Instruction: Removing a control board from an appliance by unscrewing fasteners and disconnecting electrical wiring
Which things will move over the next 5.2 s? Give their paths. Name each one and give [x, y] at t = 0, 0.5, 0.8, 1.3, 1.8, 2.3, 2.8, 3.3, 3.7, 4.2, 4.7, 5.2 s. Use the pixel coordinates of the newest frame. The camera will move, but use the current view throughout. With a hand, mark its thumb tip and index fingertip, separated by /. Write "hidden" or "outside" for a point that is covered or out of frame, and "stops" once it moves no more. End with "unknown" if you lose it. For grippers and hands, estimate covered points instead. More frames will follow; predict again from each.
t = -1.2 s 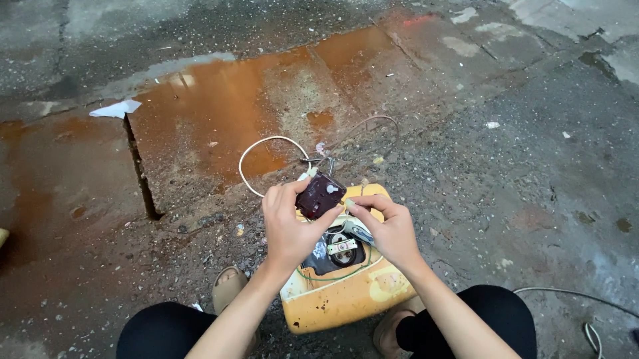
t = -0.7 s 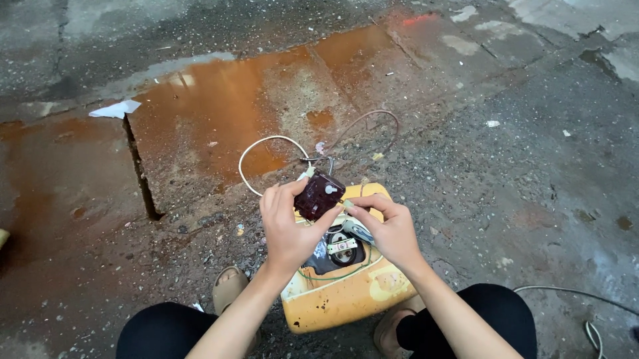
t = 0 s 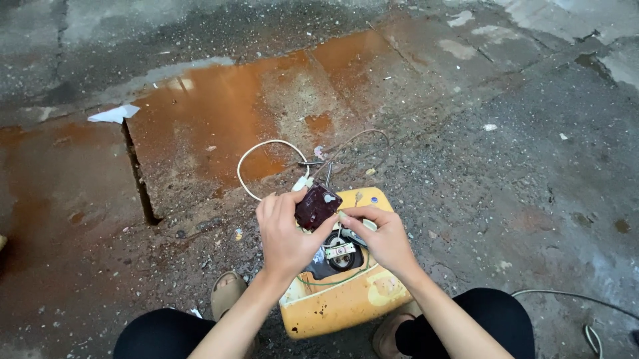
dark maroon control module: [318, 206] [319, 211] [319, 213] [321, 217] [322, 221] [322, 220] [323, 223] [323, 224] [323, 211] [318, 202] [325, 208] [330, 214]
left hand: [335, 217]/[306, 191] [334, 221]/[306, 194] [334, 222]/[307, 195] [336, 228]/[311, 199] [337, 232]/[312, 202] [333, 236]/[316, 204] [335, 236]/[317, 206] [335, 237]/[317, 208] [340, 224]/[316, 194] [337, 215]/[305, 182] [343, 226]/[313, 184] [339, 235]/[320, 193]
right hand: [343, 223]/[341, 214] [343, 228]/[341, 218] [342, 230]/[342, 220] [342, 234]/[341, 225] [343, 239]/[341, 230] [348, 239]/[343, 231] [347, 239]/[341, 232] [346, 240]/[341, 234] [347, 229]/[345, 221] [346, 222]/[360, 201] [347, 230]/[359, 207] [357, 238]/[354, 230]

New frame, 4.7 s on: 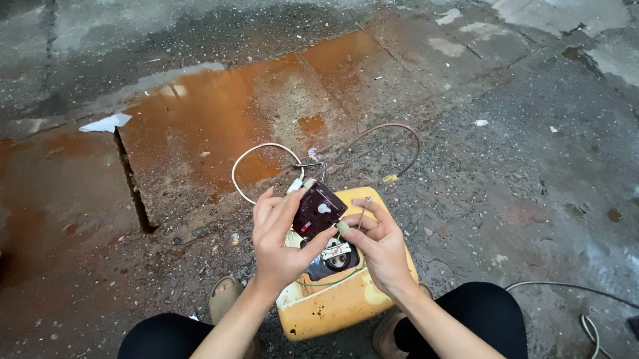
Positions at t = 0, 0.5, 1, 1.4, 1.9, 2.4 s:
dark maroon control module: [318, 210] [324, 216] [325, 224] [326, 223] [327, 226] [316, 217]
left hand: [337, 227]/[306, 187] [333, 236]/[313, 196] [334, 242]/[317, 202] [335, 242]/[317, 204] [335, 248]/[321, 206] [331, 229]/[306, 192]
right hand: [342, 231]/[353, 207] [353, 238]/[349, 230] [350, 245]/[346, 238] [352, 243]/[348, 235] [353, 246]/[350, 240] [349, 230]/[348, 220]

